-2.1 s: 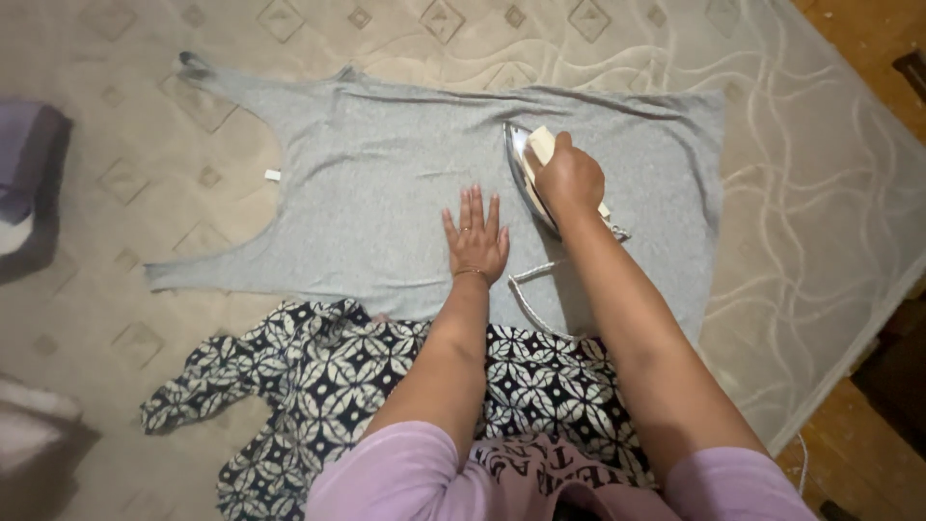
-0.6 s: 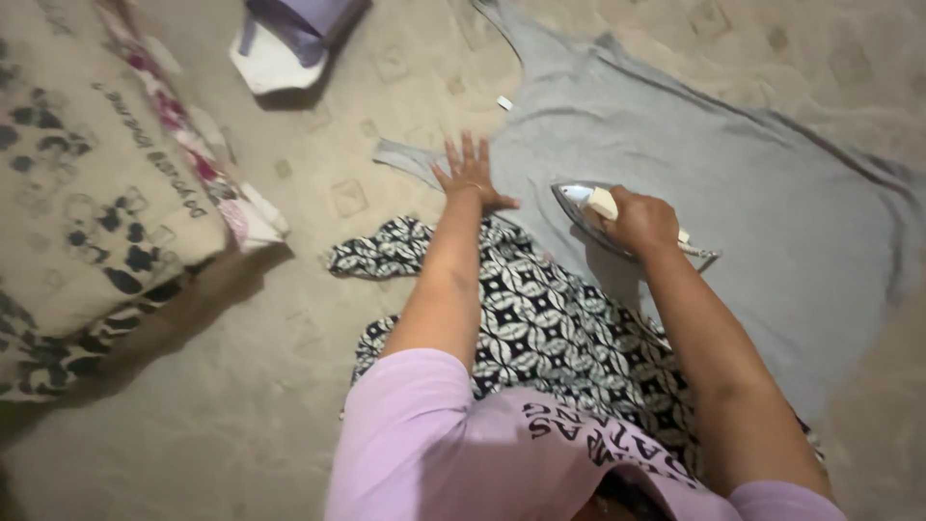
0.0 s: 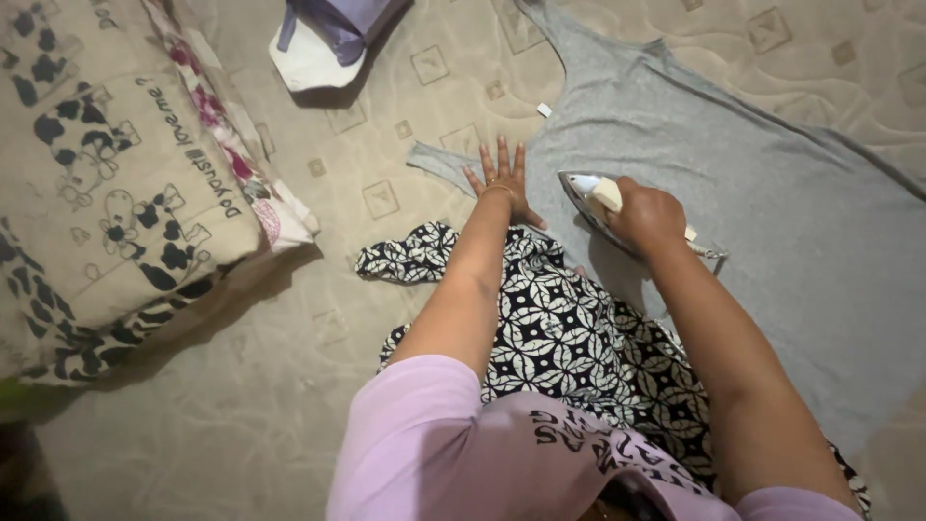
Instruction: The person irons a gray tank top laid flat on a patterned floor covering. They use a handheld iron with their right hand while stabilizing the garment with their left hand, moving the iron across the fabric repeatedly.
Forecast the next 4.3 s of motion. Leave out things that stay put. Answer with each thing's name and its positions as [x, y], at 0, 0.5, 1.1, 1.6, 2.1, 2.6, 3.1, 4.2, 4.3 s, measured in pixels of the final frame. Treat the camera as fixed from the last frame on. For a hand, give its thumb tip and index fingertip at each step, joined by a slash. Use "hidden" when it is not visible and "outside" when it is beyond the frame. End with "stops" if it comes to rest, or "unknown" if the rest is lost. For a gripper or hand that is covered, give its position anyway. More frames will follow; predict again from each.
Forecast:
cream corded clothes iron: [622, 213] [608, 192] [605, 191] [596, 186] [593, 197] [593, 200] [591, 201] [607, 212] [631, 225]
right hand: [594, 202]/[621, 193] [596, 182]/[614, 172] [586, 179]/[608, 173] [583, 174]/[602, 168] [582, 183]/[597, 174] [582, 185]/[597, 177] [583, 194]/[595, 181] [594, 201]/[611, 193] [613, 208]/[635, 204]

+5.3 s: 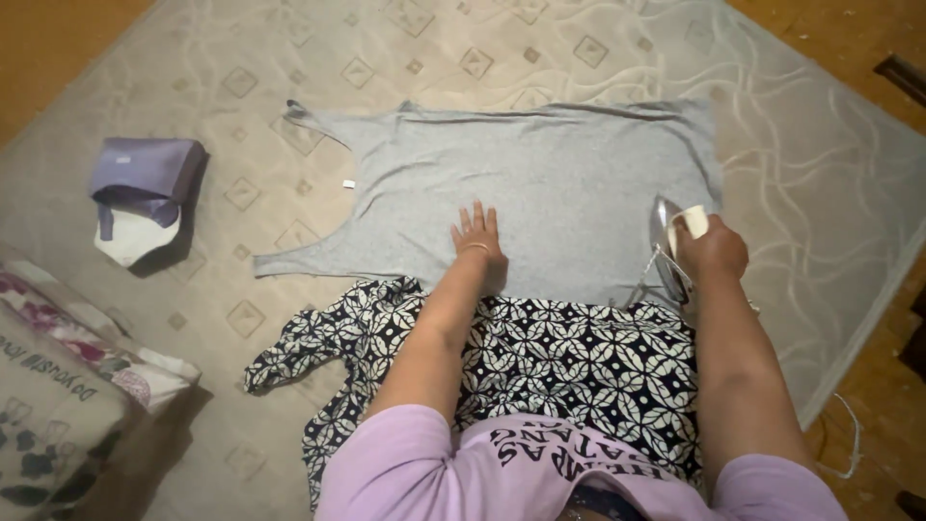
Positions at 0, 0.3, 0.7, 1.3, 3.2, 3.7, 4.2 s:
cream corded clothes iron: [683, 249] [645, 244] [582, 250] [635, 261] hidden hidden [707, 253]
left hand: [500, 257]/[491, 205] [492, 277]/[491, 211] [481, 258]/[483, 245] [483, 265]/[476, 258] [524, 274]/[518, 251] [566, 280]/[574, 242] [597, 277]/[585, 215]
right hand: [677, 225]/[702, 228] [619, 238]/[643, 229] [561, 248]/[574, 234] [607, 262]/[621, 247] unknown

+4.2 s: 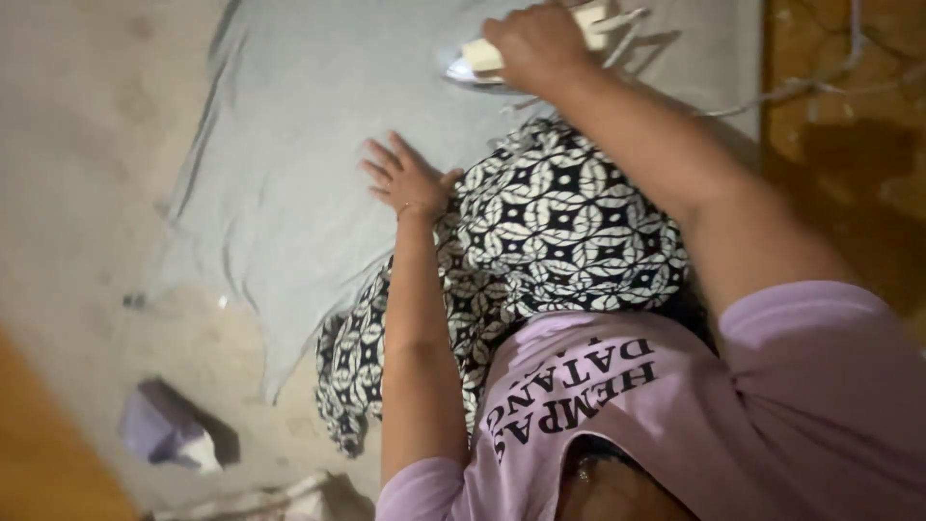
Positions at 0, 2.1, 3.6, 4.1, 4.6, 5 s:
cream corded clothes iron: [518, 52] outside [425, 166] [432, 97] [304, 129] [311, 142]
left hand: [463, 174]/[390, 133] [495, 75]/[412, 12] [381, 250]/[317, 238] [391, 235]/[302, 226] [395, 230]/[303, 217] [395, 229]/[304, 215]
right hand: [496, 60]/[501, 39] outside [406, 188]/[409, 164] [400, 114]/[416, 77] [273, 149]/[279, 118] [283, 162]/[292, 132]

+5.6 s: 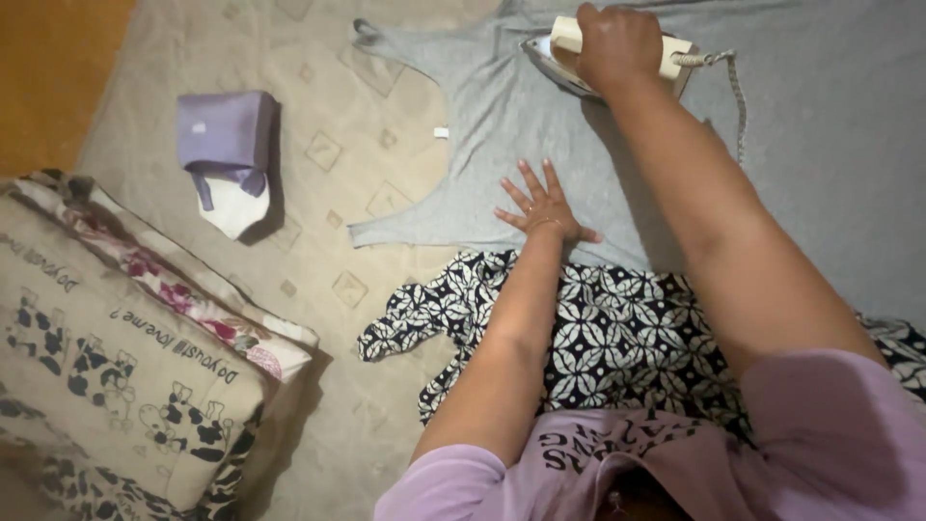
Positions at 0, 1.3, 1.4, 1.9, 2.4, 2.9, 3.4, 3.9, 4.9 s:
cream corded clothes iron: [600, 61] [556, 69] [552, 89] [528, 67] [742, 65] [730, 97] [799, 136] [913, 170] [643, 122]
left hand: [602, 240]/[542, 160] [596, 242]/[536, 164] [597, 242]/[538, 163] [596, 241]/[538, 163] [595, 241]/[532, 162] stops
right hand: [565, 48]/[595, 29] [512, 65]/[541, 47] [512, 92]/[540, 71] [482, 60]/[508, 43] [721, 29]/[769, 10] [693, 82]/[731, 63] [782, 101]/[826, 98] [909, 132]/outside [616, 87]/[654, 69]

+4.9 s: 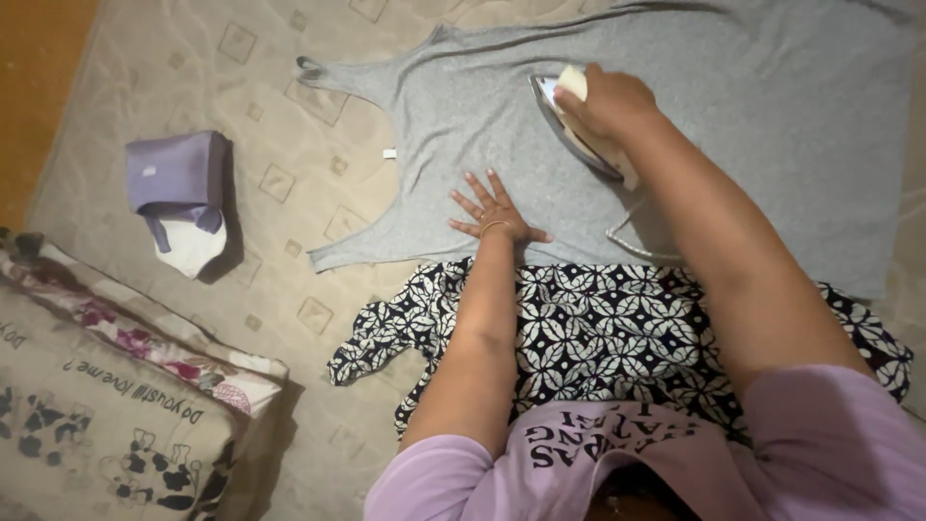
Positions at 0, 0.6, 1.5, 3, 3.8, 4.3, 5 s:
cream corded clothes iron: [583, 127] [584, 150] [736, 137] [646, 170] [608, 184] [561, 127] [557, 145]
right hand: [555, 97]/[588, 80] [562, 117]/[578, 83] [743, 92]/[780, 58] [641, 141]/[665, 107] [591, 178]/[588, 131] [540, 117]/[539, 70] [532, 133]/[533, 90]

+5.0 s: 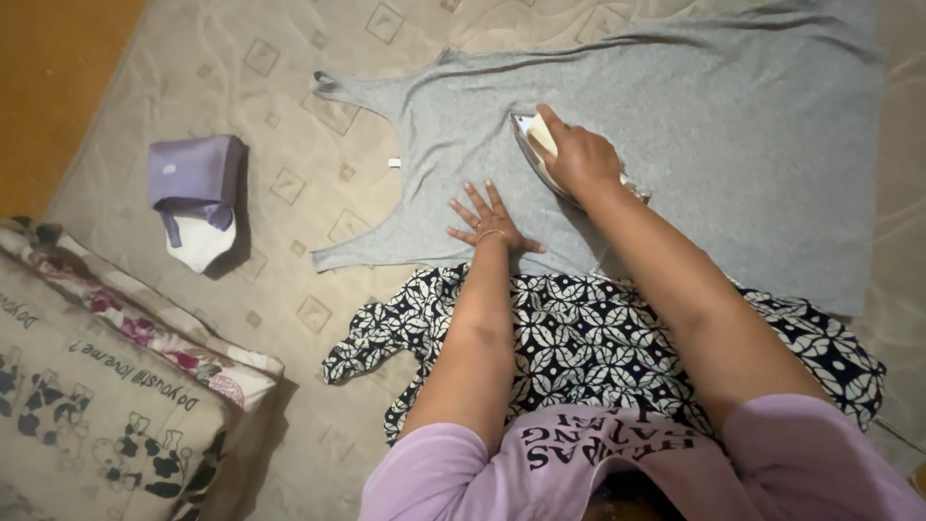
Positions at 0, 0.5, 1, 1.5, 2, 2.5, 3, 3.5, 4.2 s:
cream corded clothes iron: [561, 158] [555, 163] [557, 186] [549, 180] [539, 163] [539, 167] [542, 182] stops
right hand: [538, 145]/[541, 104] [528, 149]/[536, 114] [535, 186]/[533, 144] [528, 182]/[526, 138] [519, 162]/[517, 117] [511, 159]/[516, 120] [517, 180]/[522, 142] stops

